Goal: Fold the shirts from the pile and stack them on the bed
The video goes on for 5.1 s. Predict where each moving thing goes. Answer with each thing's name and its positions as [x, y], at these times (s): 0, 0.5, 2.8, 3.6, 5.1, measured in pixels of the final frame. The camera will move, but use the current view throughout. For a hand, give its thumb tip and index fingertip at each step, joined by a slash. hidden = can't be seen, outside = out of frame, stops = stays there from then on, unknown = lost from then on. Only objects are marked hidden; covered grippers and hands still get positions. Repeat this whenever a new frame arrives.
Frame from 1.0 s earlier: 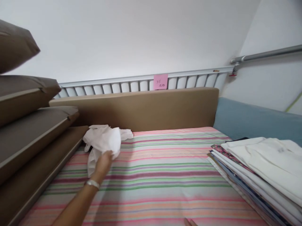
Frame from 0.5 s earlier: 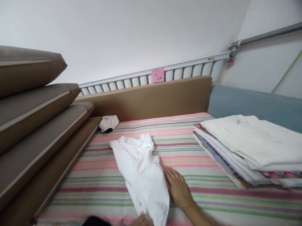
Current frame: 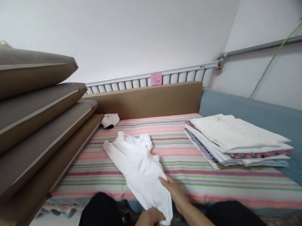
white short-sleeved shirt: [141, 173] [135, 168] [148, 160] [142, 167] hidden
left hand: outside/[168, 225] [130, 191]/[123, 178] [109, 135]/[108, 133] unknown
right hand: [160, 176]/[157, 177] [130, 222]/[129, 221] [144, 102]/[146, 93] [173, 185]/[171, 185] [195, 199]/[199, 203]

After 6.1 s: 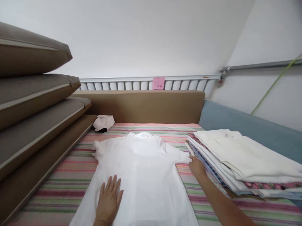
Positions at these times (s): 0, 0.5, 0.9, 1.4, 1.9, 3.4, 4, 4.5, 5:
white short-sleeved shirt: [138, 181] [135, 173] [134, 171] [142, 165] [144, 161] [139, 177] [136, 178] stops
left hand: [120, 191]/[121, 179] [119, 190]/[121, 179] [119, 191]/[121, 180] [136, 143]/[137, 141] [147, 136]/[147, 135] [125, 151]/[125, 147] [122, 149]/[123, 144] [121, 144]/[122, 145] [122, 142]/[123, 143]
right hand: [193, 161]/[190, 156] [143, 170]/[141, 162] [149, 158]/[148, 152] [158, 153]/[158, 148] [158, 153]/[158, 148] [150, 154]/[152, 151] [151, 154]/[151, 152] [152, 153]/[152, 152] [154, 152]/[154, 150]

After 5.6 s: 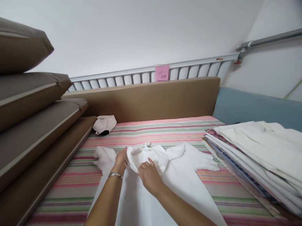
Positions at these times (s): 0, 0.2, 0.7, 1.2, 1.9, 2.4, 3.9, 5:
white short-sleeved shirt: [144, 196] [145, 198] [146, 197] [147, 198] [152, 193] [150, 194] [147, 194] [150, 174]
left hand: [129, 146]/[129, 150] [133, 147]/[132, 150] [131, 143]/[133, 146] [130, 148]/[129, 147] [122, 160]/[122, 160] [118, 162]/[118, 161] [118, 159]/[121, 156] [123, 142]/[122, 143]
right hand: [139, 172]/[139, 174] [140, 173]/[139, 175] [140, 174]/[140, 178] [140, 171]/[140, 173] [167, 152]/[163, 150] [170, 158]/[166, 154] [169, 152]/[166, 152] [162, 137]/[163, 139]

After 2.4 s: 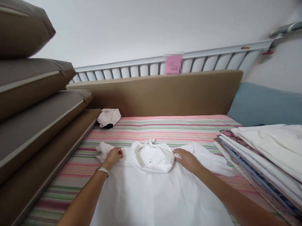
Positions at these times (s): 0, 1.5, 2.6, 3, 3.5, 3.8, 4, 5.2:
white short-sleeved shirt: [153, 191] [150, 192] [153, 171] [154, 170] [160, 173] [159, 174] [157, 175] [156, 225]
left hand: [121, 156]/[121, 156] [122, 153]/[124, 150] [127, 136]/[126, 137] [133, 136]/[132, 133] [159, 153]/[159, 145] [159, 154]/[159, 145] [145, 164]/[145, 153] outside
right hand: [177, 157]/[172, 152] [176, 151]/[172, 150] [168, 134]/[169, 135] [168, 133]/[168, 133] [169, 145]/[170, 139] [168, 144]/[169, 138] [169, 153]/[167, 145] outside

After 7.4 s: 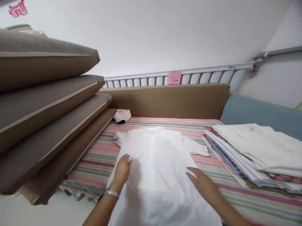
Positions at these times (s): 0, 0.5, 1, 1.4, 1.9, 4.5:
white short-sleeved shirt: [158, 173] [156, 164] [158, 159] [157, 157] [156, 156] [156, 177]
left hand: [130, 161]/[129, 156] [137, 156]/[135, 150] [137, 139]/[137, 140] [138, 136]/[136, 133] [146, 140]/[144, 136] [104, 202]/[101, 201]
right hand: [189, 173]/[187, 169] [181, 168]/[180, 159] [182, 168]/[181, 159] [182, 169]/[180, 159] [183, 166]/[180, 157] [210, 221]/[206, 222]

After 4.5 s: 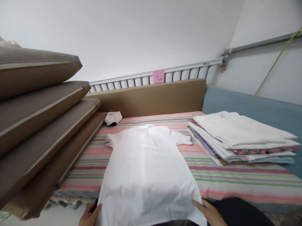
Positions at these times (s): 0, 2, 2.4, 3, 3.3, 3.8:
white short-sleeved shirt: [147, 171] [144, 157] [142, 155] [139, 159] [137, 166] [138, 169]
right hand: [193, 200]/[191, 201] [185, 136]/[184, 136] [162, 126]/[161, 126] [167, 154]/[165, 149] [195, 189]/[197, 188] [189, 206]/[188, 205]

